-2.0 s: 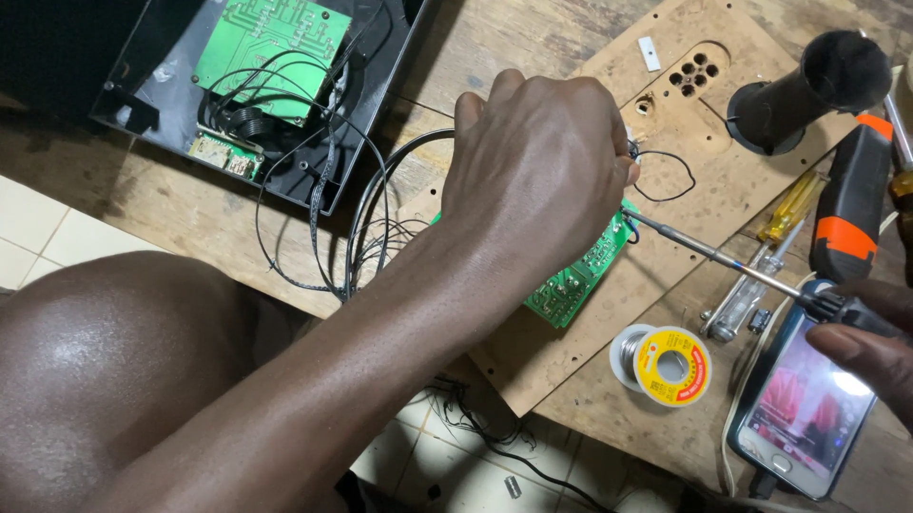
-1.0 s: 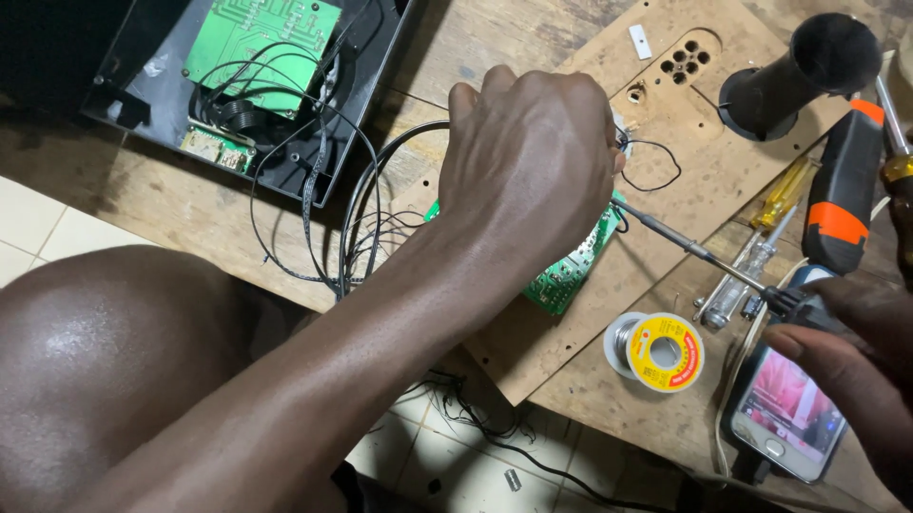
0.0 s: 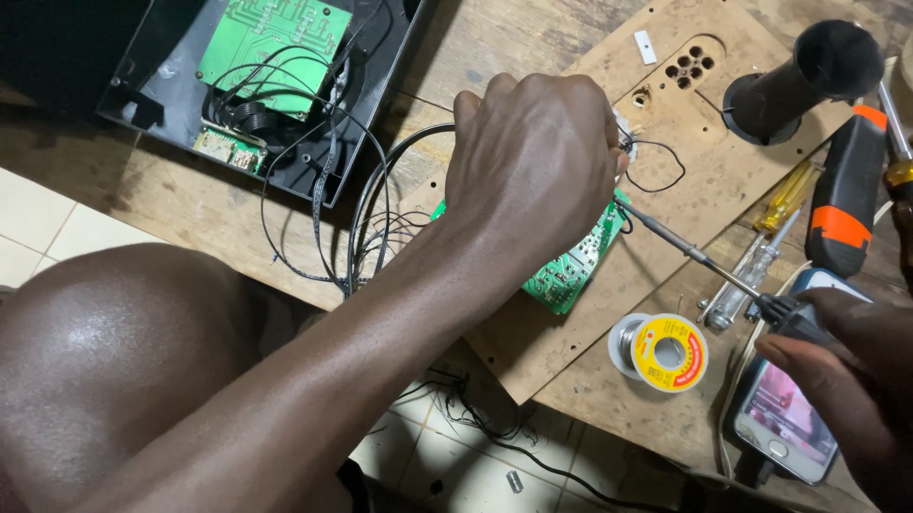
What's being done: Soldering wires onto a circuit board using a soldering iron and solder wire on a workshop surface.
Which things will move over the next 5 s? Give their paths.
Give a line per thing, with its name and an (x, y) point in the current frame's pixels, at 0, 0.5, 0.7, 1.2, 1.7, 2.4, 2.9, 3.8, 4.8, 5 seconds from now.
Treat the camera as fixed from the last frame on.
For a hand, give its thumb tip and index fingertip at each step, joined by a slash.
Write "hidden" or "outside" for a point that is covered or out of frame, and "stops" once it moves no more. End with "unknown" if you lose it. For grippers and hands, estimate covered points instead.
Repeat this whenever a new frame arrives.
soldering iron: (773, 309) (766, 311) (763, 313) (769, 312) (803, 287) (810, 286) (808, 287) (811, 289) (795, 294) (788, 296)
right hand: (767, 341)/(776, 305) (760, 344)/(770, 310) (758, 347)/(769, 313) (768, 345)/(771, 317) (808, 326)/(802, 304) (813, 332)/(808, 335) (817, 327)/(807, 333) (809, 329)/(807, 335) (815, 345)/(800, 335) (792, 342)/(799, 327)

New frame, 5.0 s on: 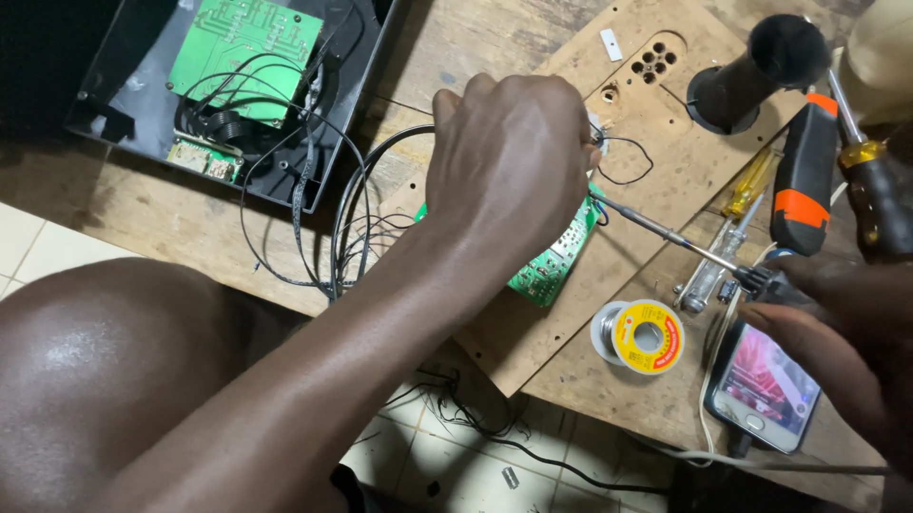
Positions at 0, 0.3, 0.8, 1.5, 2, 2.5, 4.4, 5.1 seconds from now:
soldering iron: (753, 278) (759, 280) (770, 280) (765, 279) (762, 275) (770, 274) (849, 178) (794, 142)
left hand: (589, 140)/(569, 148) (589, 143)/(574, 152) (591, 145)/(574, 154) (593, 145)/(572, 148) (591, 143)/(568, 153) (590, 146)/(567, 150) (593, 160)/(591, 157) (534, 142)/(541, 96)
right hand: (759, 321)/(765, 306) (765, 312)/(756, 321) (760, 299)/(756, 310) (757, 304)/(752, 313) (765, 303)/(764, 296) (762, 300)/(764, 293) (846, 204)/(821, 247) (716, 219)/(752, 220)

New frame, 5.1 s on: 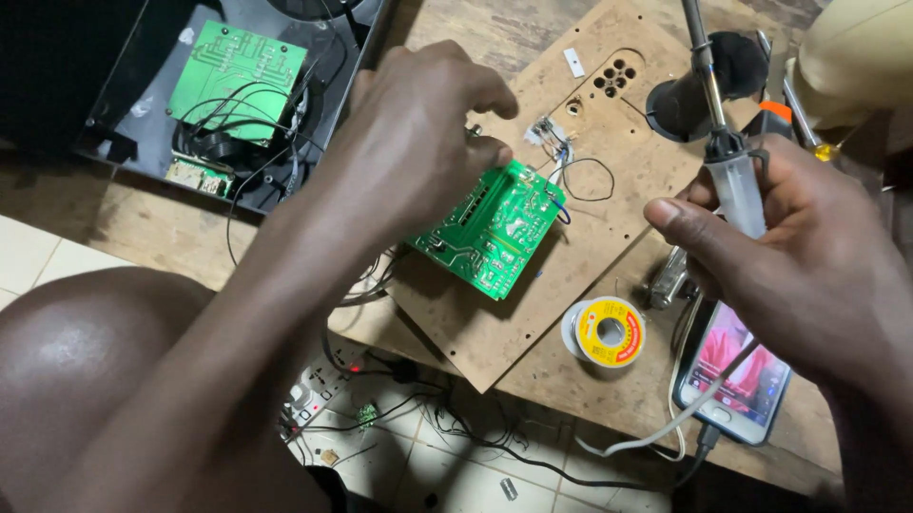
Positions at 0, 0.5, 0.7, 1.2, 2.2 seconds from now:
soldering iron: (725, 147) (659, 155) (631, 155) (617, 152) (620, 163)
left hand: (500, 155)/(506, 115) (502, 218)/(472, 108) (518, 242)/(483, 110) (527, 262)/(484, 102) (525, 252)/(477, 113)
right hand: (666, 218)/(696, 218) (606, 238)/(626, 209) (579, 231)/(600, 206) (574, 220)/(595, 209) (576, 226)/(591, 210)

